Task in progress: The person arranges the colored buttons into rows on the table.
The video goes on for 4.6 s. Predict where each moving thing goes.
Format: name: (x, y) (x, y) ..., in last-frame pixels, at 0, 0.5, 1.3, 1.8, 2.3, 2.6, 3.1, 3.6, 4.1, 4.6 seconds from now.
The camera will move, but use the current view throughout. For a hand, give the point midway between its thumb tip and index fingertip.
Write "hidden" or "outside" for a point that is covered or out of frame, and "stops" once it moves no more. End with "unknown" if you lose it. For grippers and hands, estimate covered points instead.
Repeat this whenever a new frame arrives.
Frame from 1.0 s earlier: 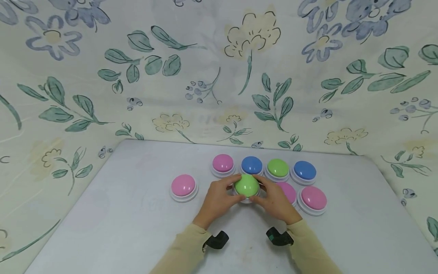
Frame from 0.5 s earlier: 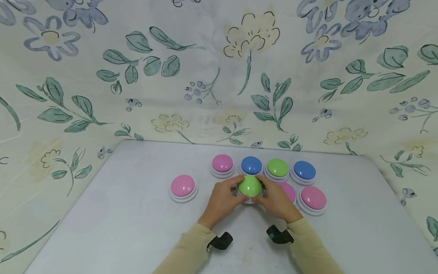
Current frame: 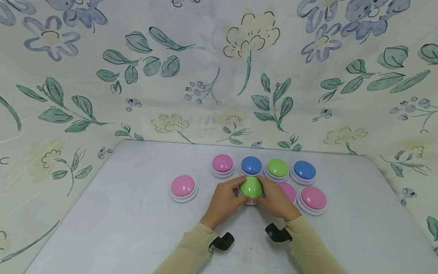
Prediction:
left hand: (237, 186) (238, 188) (227, 185) (213, 177) (194, 172) (183, 171) (172, 173) (167, 179) (167, 184) (167, 187)
right hand: (243, 187) (244, 189) (239, 185) (223, 182) (210, 181) (203, 180) (191, 181) (183, 183) (179, 184) (178, 186)

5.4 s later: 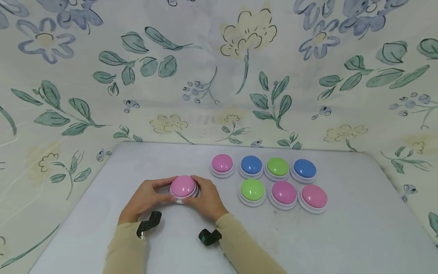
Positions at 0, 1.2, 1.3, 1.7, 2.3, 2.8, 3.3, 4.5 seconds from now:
pink button with white base: (183, 188) (197, 182) (199, 182) (204, 181) (210, 183) (215, 185) (218, 188) (218, 189)
left hand: (168, 188) (181, 181) (183, 181) (188, 181) (195, 183) (200, 185) (202, 188) (202, 189)
right hand: (177, 186) (190, 181) (192, 180) (197, 180) (203, 181) (207, 184) (210, 187) (210, 187)

